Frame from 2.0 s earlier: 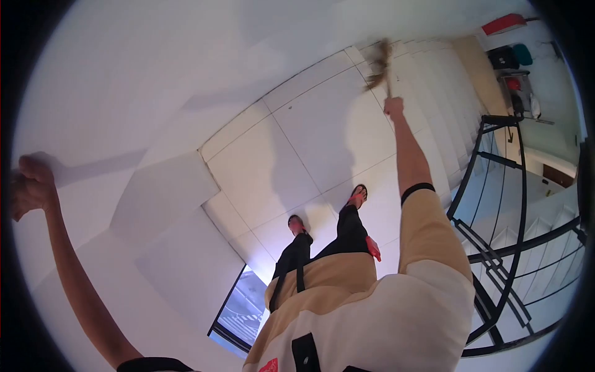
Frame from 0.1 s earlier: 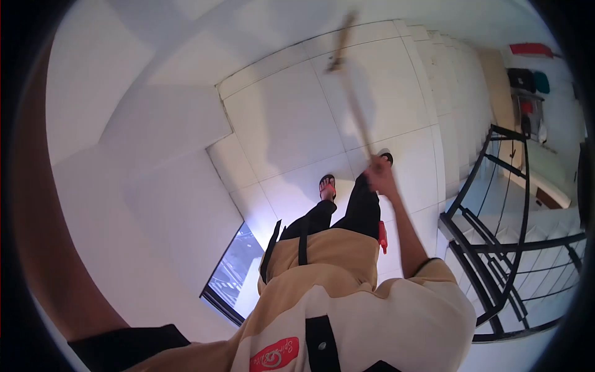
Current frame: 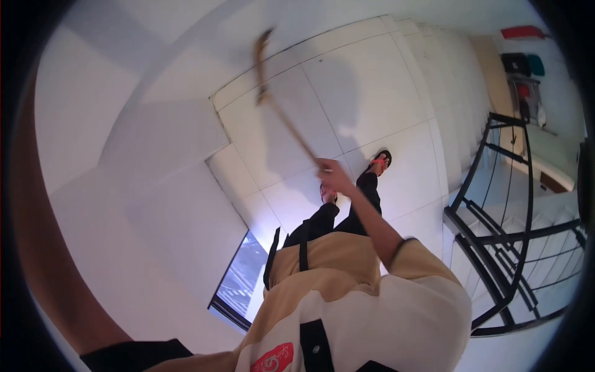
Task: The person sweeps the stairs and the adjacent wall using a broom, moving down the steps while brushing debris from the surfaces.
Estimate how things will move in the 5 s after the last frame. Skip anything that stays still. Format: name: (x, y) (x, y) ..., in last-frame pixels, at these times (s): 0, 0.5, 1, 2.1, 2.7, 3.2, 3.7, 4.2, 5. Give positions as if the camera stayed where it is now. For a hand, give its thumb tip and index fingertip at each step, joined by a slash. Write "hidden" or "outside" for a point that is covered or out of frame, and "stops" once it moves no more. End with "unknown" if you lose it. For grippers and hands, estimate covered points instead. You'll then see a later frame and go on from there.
straw broom with wooden handle: (274, 105) (405, 55) (379, 94) (430, 91) (474, 99) (504, 107) (401, 246) (498, 171) (500, 180)
right hand: (318, 172)/(317, 161) (403, 86)/(405, 85) (410, 136)/(407, 132) (426, 96)/(427, 99) unknown

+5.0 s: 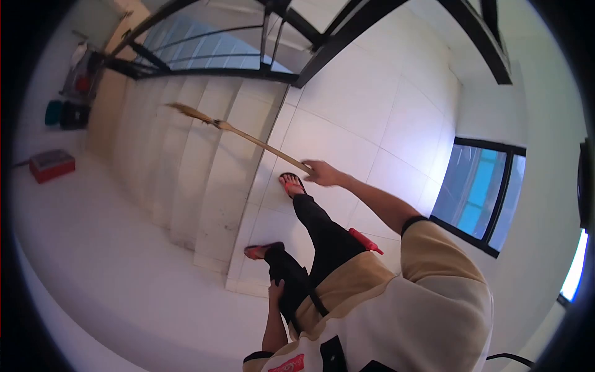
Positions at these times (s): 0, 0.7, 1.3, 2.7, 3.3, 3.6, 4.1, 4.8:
straw broom with wooden handle: (240, 133) (437, 210) (447, 179) (397, 50) (338, 175) (251, 228) (292, 268) (302, 317)
left hand: (282, 279)/(274, 280) (356, 143)/(350, 140) (528, 67)/(521, 38) (503, 58)/(499, 32) (412, 242)/(402, 236) (311, 361)/(303, 366) outside outside
right hand: (306, 179)/(303, 164) (427, 244)/(426, 245) (437, 173)/(436, 173) (409, 83)/(408, 80) (355, 188)/(356, 188) (336, 209)/(328, 204) (308, 264)/(309, 264) (308, 298)/(309, 297)

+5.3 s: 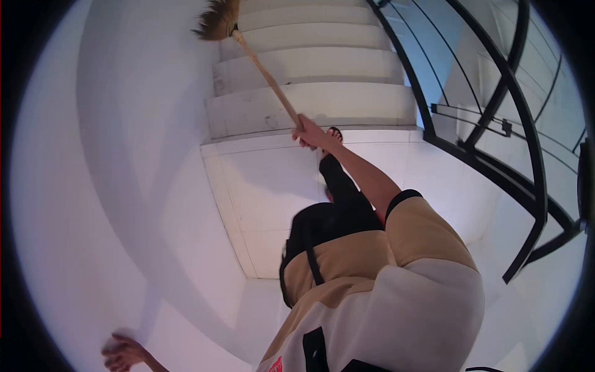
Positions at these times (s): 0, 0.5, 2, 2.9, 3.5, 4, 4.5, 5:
straw broom with wooden handle: (253, 58) (408, 98) (247, 17) (244, 116) (211, 98) (225, 81) (352, 106) (221, 55)
left hand: (111, 332)/(102, 350) (252, 194)/(246, 193) (234, 187)/(228, 186) (233, 186)/(227, 187) (229, 185)/(224, 186) (232, 185)/(226, 185) (241, 181)/(234, 180) (216, 154)/(213, 154)
right hand: (296, 130)/(299, 121) (407, 130)/(409, 128) (268, 61)/(273, 58) (253, 133)/(256, 135) (228, 129)/(227, 129) (245, 107)/(246, 110) (342, 132)/(344, 131) (231, 100)/(231, 98)

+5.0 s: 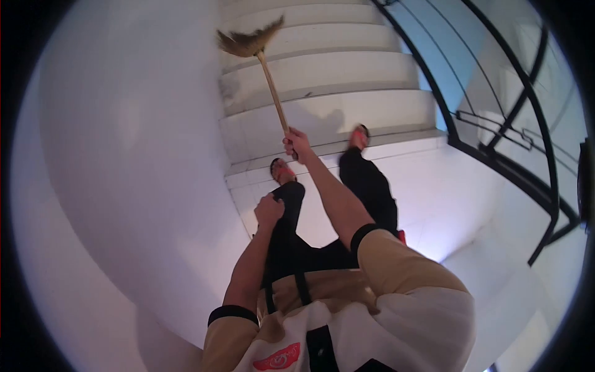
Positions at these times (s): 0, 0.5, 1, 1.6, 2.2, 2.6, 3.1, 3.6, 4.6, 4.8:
straw broom with wooden handle: (267, 73) (432, 103) (415, 34) (296, 79) outside outside outside (249, 76) (241, 77) (285, 11)
left hand: (280, 201)/(273, 199) (273, 136)/(266, 140) (301, 100)/(287, 98) (269, 147)/(255, 141) (255, 151)/(242, 148) (264, 148)/(251, 145) (266, 147)/(254, 144) (257, 144)/(245, 143) stops
right hand: (289, 131)/(287, 128) (421, 129)/(422, 127) (427, 87)/(429, 83) (295, 112)/(297, 113) (266, 18)/(266, 20) outside (363, 16)/(365, 17) (259, 102)/(261, 103) (255, 85)/(255, 87) (301, 53)/(304, 49)

